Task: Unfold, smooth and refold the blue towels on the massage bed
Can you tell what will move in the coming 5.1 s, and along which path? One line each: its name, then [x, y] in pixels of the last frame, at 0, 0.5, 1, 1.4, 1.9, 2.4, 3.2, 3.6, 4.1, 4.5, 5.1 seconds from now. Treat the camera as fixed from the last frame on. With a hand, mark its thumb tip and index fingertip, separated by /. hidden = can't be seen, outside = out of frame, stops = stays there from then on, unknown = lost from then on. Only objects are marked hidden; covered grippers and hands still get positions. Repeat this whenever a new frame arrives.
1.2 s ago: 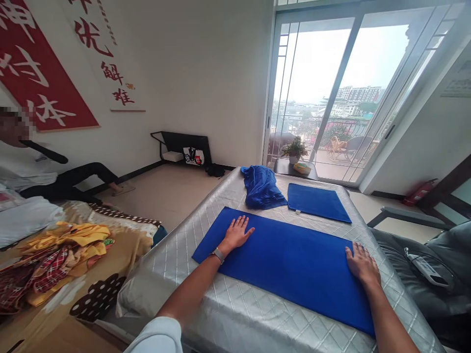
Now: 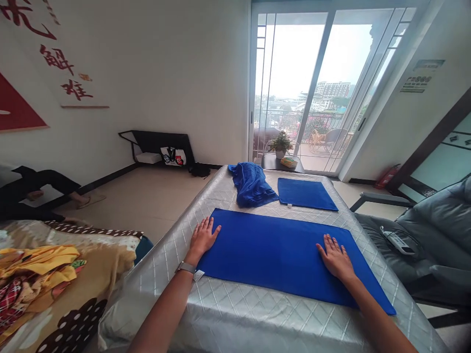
left hand: [219, 227]/[212, 218] [224, 227]/[219, 217] [273, 258]/[270, 239] [213, 254]/[205, 239] [214, 254]/[205, 239] [212, 256]/[204, 240] [208, 258]/[201, 241] [211, 258]/[204, 241] [212, 258]/[205, 242] [207, 257]/[205, 243] [284, 232]/[281, 221]
right hand: [318, 247]/[324, 236] [338, 252]/[344, 242] [339, 252]/[345, 242] [340, 252]/[345, 242] [279, 261]/[284, 246] [332, 278]/[335, 261] [362, 287]/[366, 273] [333, 273]/[335, 257] [273, 229]/[279, 220] [330, 235]/[334, 229] [336, 236]/[340, 230]

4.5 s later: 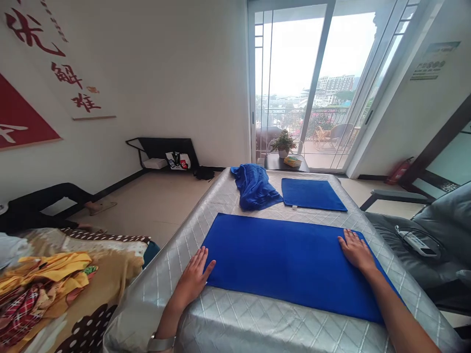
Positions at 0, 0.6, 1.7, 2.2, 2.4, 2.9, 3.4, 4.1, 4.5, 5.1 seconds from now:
left hand: [211, 263]/[208, 249] [289, 236]/[286, 224] [228, 218]/[222, 211] [227, 219]/[222, 212] [227, 219]/[221, 212] [226, 219]/[222, 212] [226, 219]/[223, 212] [225, 219]/[221, 212] [224, 218]/[220, 211] [288, 232]/[284, 223]
right hand: [339, 238]/[344, 230] [346, 239]/[350, 232] [301, 233]/[301, 224] [318, 233]/[322, 225] [346, 236]/[352, 229] [348, 235]/[356, 229] [285, 235]/[287, 225] [345, 238]/[350, 230] stops

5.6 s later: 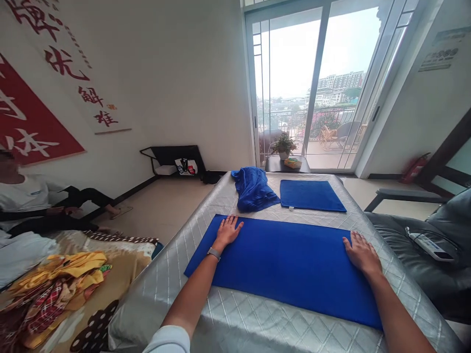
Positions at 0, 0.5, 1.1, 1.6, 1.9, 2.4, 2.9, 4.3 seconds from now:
left hand: [242, 223]/[237, 216] [229, 220]/[223, 214] [229, 220]/[224, 214] [228, 221]/[224, 214] [229, 220]/[225, 213] [280, 250]/[277, 234] [214, 244]/[208, 233] [222, 248]/[215, 236]
right hand: [345, 239]/[353, 233] [346, 239]/[354, 232] [274, 238]/[279, 228] [342, 245]/[351, 237] [348, 245]/[358, 238] [348, 246]/[359, 239] [348, 245]/[359, 239] [340, 269]/[344, 253]

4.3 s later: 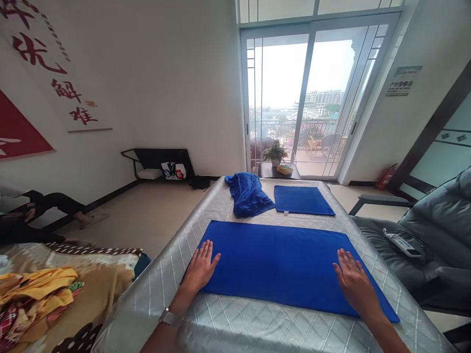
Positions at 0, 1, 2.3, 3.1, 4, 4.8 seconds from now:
left hand: [221, 254]/[212, 241] [205, 276]/[196, 259] [207, 275]/[197, 258] [276, 269]/[273, 250] [211, 255]/[203, 243] [210, 255]/[203, 243]

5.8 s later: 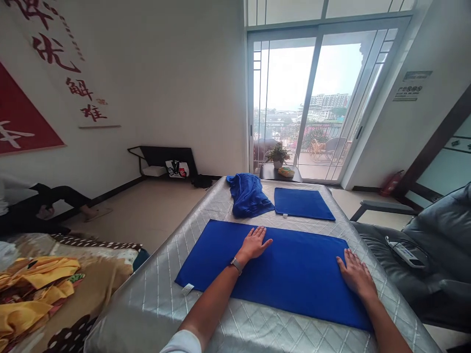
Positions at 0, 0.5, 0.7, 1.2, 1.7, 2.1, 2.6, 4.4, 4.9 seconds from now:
left hand: [271, 240]/[267, 229] [224, 228]/[218, 220] [225, 228]/[218, 220] [224, 228]/[219, 220] [223, 228]/[217, 220] [222, 226]/[217, 220] [323, 304]/[322, 286] [301, 276]/[303, 277] [300, 278]/[301, 279]
right hand: [339, 260]/[346, 251] [341, 261]/[347, 251] [338, 256]/[342, 248] [273, 240]/[276, 230] [334, 245]/[339, 238] [336, 243]/[338, 238] [338, 243]/[342, 238] [338, 239]/[337, 238] [312, 221]/[314, 222]

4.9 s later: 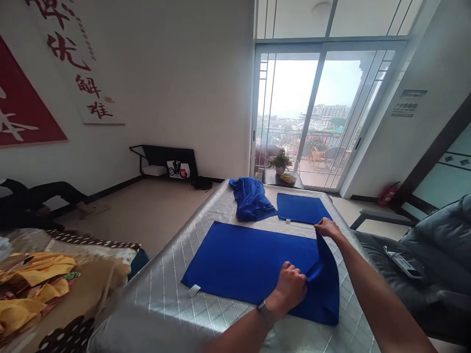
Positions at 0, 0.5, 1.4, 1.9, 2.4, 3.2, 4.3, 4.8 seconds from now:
left hand: [305, 284]/[306, 285] [303, 302]/[299, 299] [230, 277]/[233, 274] [229, 280]/[233, 277] [195, 273]/[198, 274] [184, 277]/[189, 276] [178, 281]/[184, 279] [181, 278]/[184, 278]

